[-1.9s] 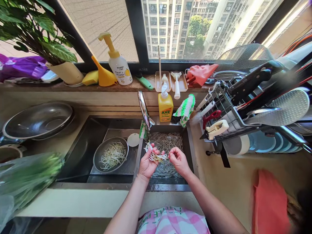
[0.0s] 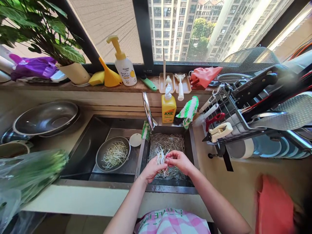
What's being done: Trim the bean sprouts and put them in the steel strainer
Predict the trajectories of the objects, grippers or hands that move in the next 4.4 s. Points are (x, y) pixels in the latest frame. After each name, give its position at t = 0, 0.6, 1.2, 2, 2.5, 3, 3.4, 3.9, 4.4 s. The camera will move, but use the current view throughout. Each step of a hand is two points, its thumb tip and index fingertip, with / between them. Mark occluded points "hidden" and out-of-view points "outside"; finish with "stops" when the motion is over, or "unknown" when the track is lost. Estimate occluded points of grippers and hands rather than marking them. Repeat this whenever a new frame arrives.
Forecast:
handful of bean sprouts: (161, 159) (160, 157) (154, 156) (150, 156) (151, 156) (152, 156) (154, 157) (157, 157) (158, 154)
left hand: (168, 165)/(168, 159) (167, 160)/(165, 159) (159, 152)/(157, 151) (155, 151)/(151, 151) (157, 152)/(153, 152) (156, 152)/(153, 151) (160, 153)/(157, 153) (164, 157)/(162, 156) (165, 159)/(162, 155)
right hand: (166, 161)/(167, 158) (169, 158)/(168, 158) (174, 155)/(174, 154) (164, 164)/(166, 165) (164, 161)/(165, 163) (168, 162)/(169, 162) (165, 161)/(164, 162) (167, 166)/(163, 167) (168, 161)/(167, 163)

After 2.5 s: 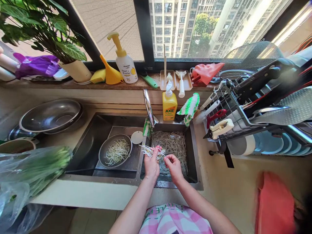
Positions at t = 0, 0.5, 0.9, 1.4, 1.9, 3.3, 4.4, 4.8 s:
handful of bean sprouts: (153, 152) (153, 152) (155, 153) (158, 153) (159, 150) (145, 148) (156, 152) (156, 151)
left hand: (158, 149)/(154, 148) (157, 148)/(154, 148) (161, 150)/(158, 150) (165, 153)/(163, 152) (166, 155)/(163, 152) (143, 145)/(142, 142) (151, 146)/(153, 145) (154, 146)/(156, 145)

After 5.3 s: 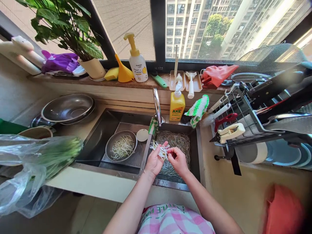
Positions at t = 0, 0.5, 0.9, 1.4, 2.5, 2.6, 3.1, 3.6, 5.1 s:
handful of bean sprouts: (161, 151) (155, 154) (122, 144) hidden hidden hidden hidden hidden hidden
handful of bean sprouts: hidden hidden hidden hidden (163, 151) (164, 151) (166, 153) (167, 157) (165, 151)
left hand: (160, 146)/(162, 146) (156, 149)/(158, 148) (125, 142)/(127, 142) (123, 151)/(122, 149) (167, 150)/(170, 152) (169, 152)/(171, 154) (171, 155)/(171, 160) (173, 159)/(171, 164) (163, 146)/(167, 146)
right hand: (170, 154)/(167, 153) (163, 158)/(161, 158) (178, 153)/(176, 149) unknown

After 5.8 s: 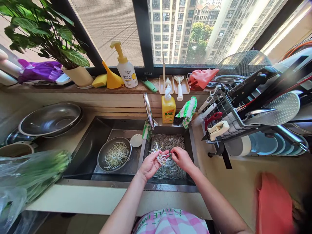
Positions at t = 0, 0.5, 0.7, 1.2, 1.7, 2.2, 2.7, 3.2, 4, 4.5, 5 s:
handful of bean sprouts: (160, 157) (161, 156) (161, 156) (159, 150) (157, 153) (163, 160) (163, 163) (159, 159) (159, 158) (159, 158) (156, 158)
left hand: (159, 152)/(162, 152) (155, 150)/(158, 150) (156, 150)/(158, 150) (153, 148)/(156, 147) (153, 150)/(156, 149) (167, 159)/(169, 157) (165, 157)/(169, 156) (158, 152)/(161, 152) (158, 151)/(161, 152) (159, 152)/(163, 151) (150, 151)/(154, 149)
right hand: (173, 153)/(171, 154) (173, 157)/(170, 156) (173, 156)/(171, 157) (171, 161)/(170, 160) (176, 157)/(176, 159) (161, 154)/(166, 155) (164, 155)/(162, 157) (172, 155)/(170, 154) (171, 153)/(170, 155) (166, 154)/(165, 156) (170, 168)/(169, 167)

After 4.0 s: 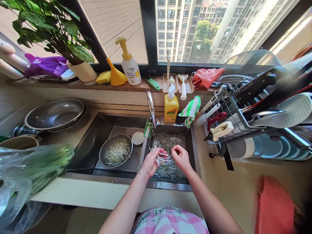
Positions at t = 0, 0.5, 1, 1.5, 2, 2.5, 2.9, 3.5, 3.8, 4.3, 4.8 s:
left hand: (160, 149)/(163, 150) (161, 151)/(165, 149) (152, 149)/(155, 148) (153, 147)/(157, 146) (156, 149)/(159, 149) (158, 149)/(160, 149) (155, 147)/(157, 147) (156, 148)/(158, 148) (154, 147)/(156, 147) (158, 147)/(160, 149) (152, 147)/(154, 146)
right hand: (173, 152)/(171, 153) (167, 152)/(166, 154) (171, 166)/(169, 165) (161, 163)/(159, 158) (165, 157)/(163, 159) (167, 155)/(168, 160) (168, 159)/(168, 159) (170, 155)/(168, 156) (164, 159)/(164, 162) (161, 162)/(164, 165) (165, 166)/(164, 169)

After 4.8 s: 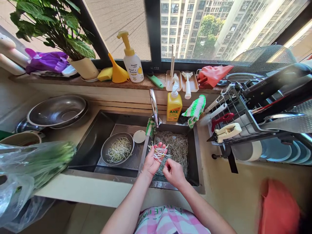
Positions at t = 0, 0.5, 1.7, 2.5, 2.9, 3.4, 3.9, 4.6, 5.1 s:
handful of bean sprouts: (160, 153) (163, 155) (164, 157) (162, 156) (163, 157) (163, 155) (161, 155) (158, 152) (143, 153)
left hand: (154, 146)/(156, 146) (160, 148)/(162, 149) (170, 158)/(170, 155) (166, 153)/(164, 151) (165, 152)/(166, 151) (170, 156)/(168, 153) (167, 154)/(166, 154) (163, 151)/(164, 150) (144, 149)/(144, 148)
right hand: (167, 166)/(166, 169) (170, 155)/(171, 156) (168, 151)/(170, 153) (168, 157)/(166, 158) (169, 157)/(167, 158) (172, 153)/(171, 154) (172, 155)/(170, 156) (164, 157)/(163, 159) (170, 155)/(169, 157)

